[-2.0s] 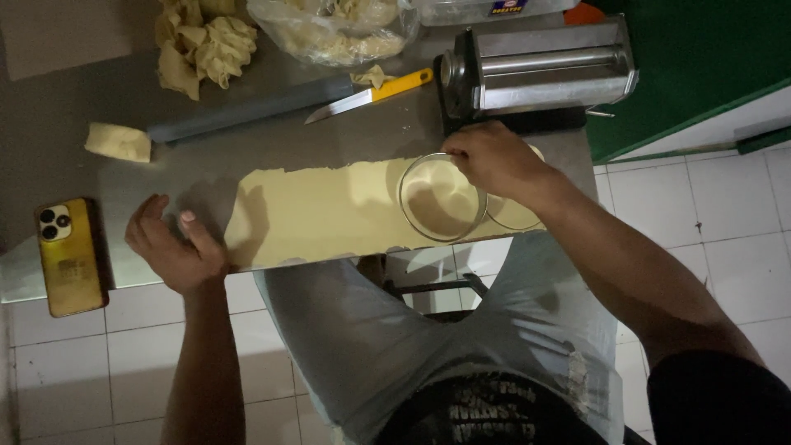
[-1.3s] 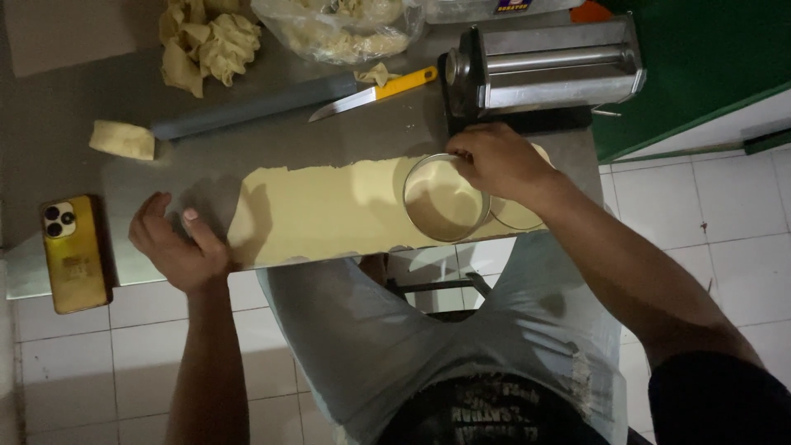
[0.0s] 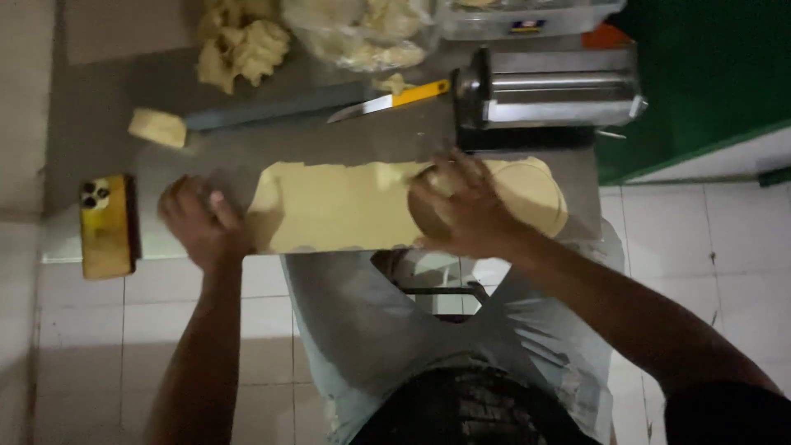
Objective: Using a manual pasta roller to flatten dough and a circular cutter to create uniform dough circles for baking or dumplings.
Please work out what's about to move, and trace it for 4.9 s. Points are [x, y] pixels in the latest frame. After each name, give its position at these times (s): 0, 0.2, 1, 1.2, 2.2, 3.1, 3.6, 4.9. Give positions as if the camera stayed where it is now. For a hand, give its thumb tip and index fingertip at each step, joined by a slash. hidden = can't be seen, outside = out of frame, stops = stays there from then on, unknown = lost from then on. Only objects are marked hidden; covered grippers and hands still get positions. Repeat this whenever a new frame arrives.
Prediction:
round metal ring cutter: [447, 204] [448, 202] [374, 200] [369, 199] [371, 202] [359, 203] [364, 205] [293, 202]
right hand: [414, 233]/[404, 180] [450, 175]/[440, 154] [379, 163]/[374, 159] [376, 162]/[371, 159] [370, 163]/[366, 162] [344, 238]/[316, 196] [359, 245]/[319, 205] [286, 165]/[287, 164]

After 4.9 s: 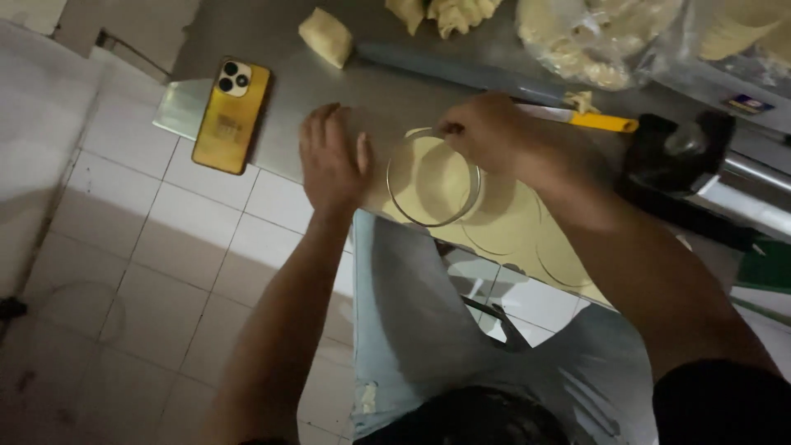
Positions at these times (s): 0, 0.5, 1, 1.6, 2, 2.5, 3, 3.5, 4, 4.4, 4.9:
round metal ring cutter: [434, 177] [427, 179] [427, 175] [425, 172] [424, 175] [425, 179] [431, 43] outside stops
long dough sheet and its trimmings: [513, 222] [513, 222] [513, 222] [513, 222] [513, 222] [513, 222] [513, 222] [513, 222] [513, 222] [518, 227] [550, 224]
left hand: [361, 134]/[346, 111] [363, 134]/[351, 110] [363, 133]/[351, 109] [361, 138]/[352, 111] [361, 138]/[358, 111] [356, 142]/[353, 112] [350, 135]/[339, 110] [357, 133]/[347, 113] [358, 135]/[350, 113] [355, 141]/[355, 119] [437, 233]/[433, 208]
right hand: [446, 138]/[441, 135] [435, 135]/[433, 139] [432, 131]/[436, 134] [390, 205]/[385, 151] [396, 208]/[395, 173] [403, 218]/[389, 171] [396, 85]/outside [395, 65]/[394, 49] [433, 127]/[435, 125] [463, 134]/[449, 129] [645, 234]/[662, 234]

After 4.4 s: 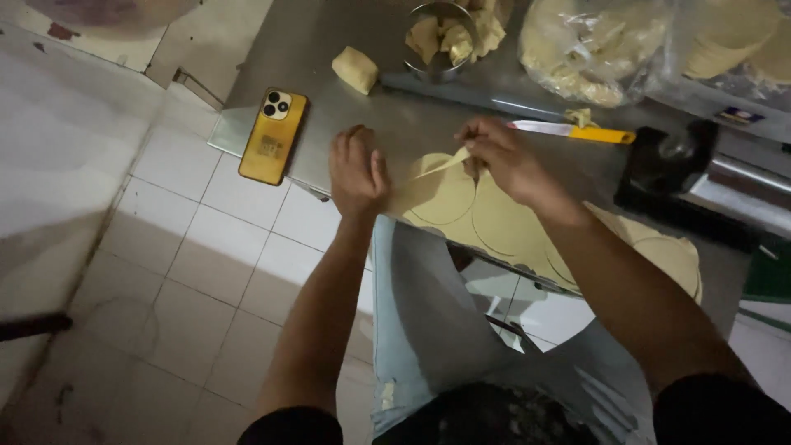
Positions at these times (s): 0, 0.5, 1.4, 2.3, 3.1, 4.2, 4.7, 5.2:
long dough sheet and its trimmings: [525, 232] [558, 230] [622, 255] [684, 286] [617, 261] [387, 52] [369, 107] [369, 107]
left hand: [376, 153]/[376, 135] [448, 231]/[444, 207] [561, 260]/[578, 248] [530, 266]/[531, 263] [655, 264]/[654, 254] [453, 268]/[455, 259] [442, 270]/[445, 261] [653, 237]/[660, 230]
right hand: [470, 146]/[458, 143] [639, 229]/[654, 229] [726, 272]/[735, 261] outside [655, 273]/[660, 258] [414, 115]/[427, 118] [510, 232]/[494, 210] [735, 284]/[738, 265]

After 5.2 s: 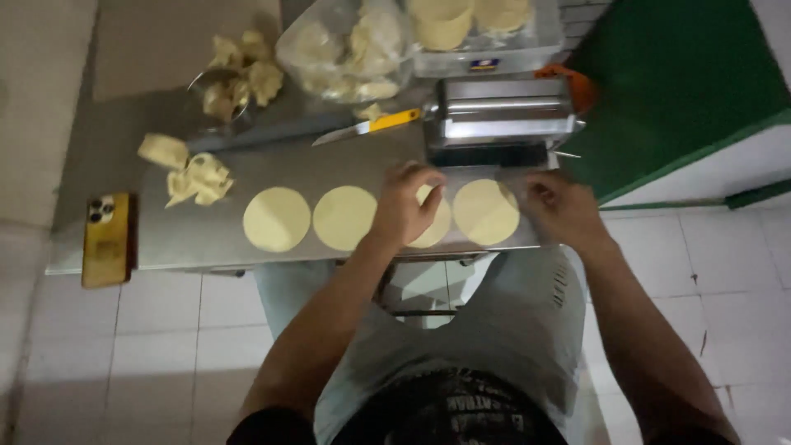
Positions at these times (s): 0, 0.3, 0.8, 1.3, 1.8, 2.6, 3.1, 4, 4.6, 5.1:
flat dough circle: [486, 211] [486, 211] [483, 221] [494, 217] [512, 216] outside outside [507, 6] outside outside
left hand: [442, 188]/[443, 180] [491, 181]/[492, 180] [494, 194]/[493, 185] [485, 198]/[489, 185] [445, 173]/[470, 193] outside outside outside outside unknown
right hand: [522, 197]/[519, 181] [502, 187]/[506, 185] [496, 196]/[503, 185] [506, 221]/[503, 215] [540, 217]/[523, 193] outside outside outside [481, 18]/outside [480, 17]/outside

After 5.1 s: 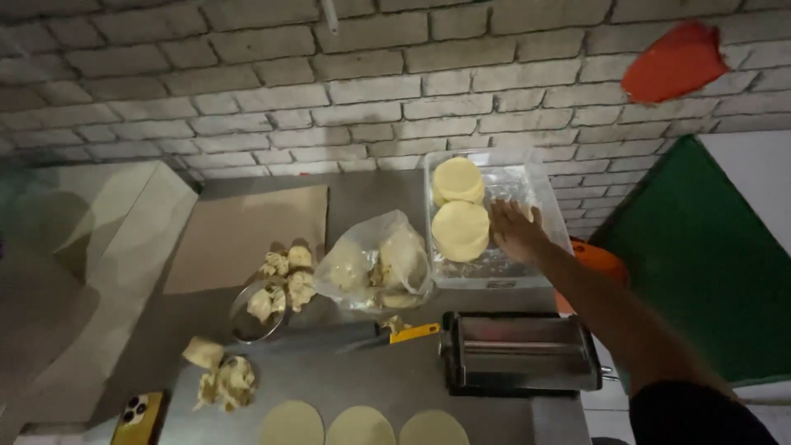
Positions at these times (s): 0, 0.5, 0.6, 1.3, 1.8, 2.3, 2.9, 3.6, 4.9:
flat dough circle: [434, 433] [434, 433] [434, 433] [433, 443] outside outside [477, 414] [530, 196] [520, 233]
right hand: [495, 231]/[490, 203] [559, 220]/[556, 182] [610, 315]/[587, 253] [452, 410]/[456, 406] outside/[454, 443] outside/[460, 434] [515, 435]/[509, 409] [536, 213]/[547, 183] [535, 210]/[535, 212]

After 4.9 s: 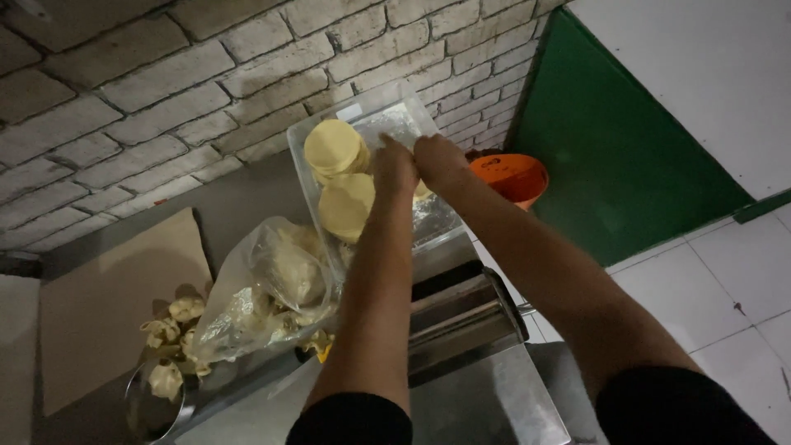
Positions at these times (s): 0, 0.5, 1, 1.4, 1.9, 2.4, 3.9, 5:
flat dough circle: [421, 185] [402, 185] [413, 193] [413, 193] [413, 193] [413, 193] hidden hidden
flat dough circle: outside outside outside outside outside outside [419, 182] [412, 195]
left hand: [404, 159]/[380, 140] [193, 410]/[164, 348] outside outside/[313, 444] outside outside [404, 167]/[404, 155] [390, 147]/[388, 144]
right hand: [426, 158]/[428, 158] [400, 215]/[390, 191] [417, 177]/[407, 166] outside/[348, 440] outside outside [432, 171]/[430, 160] [429, 181]/[429, 179]

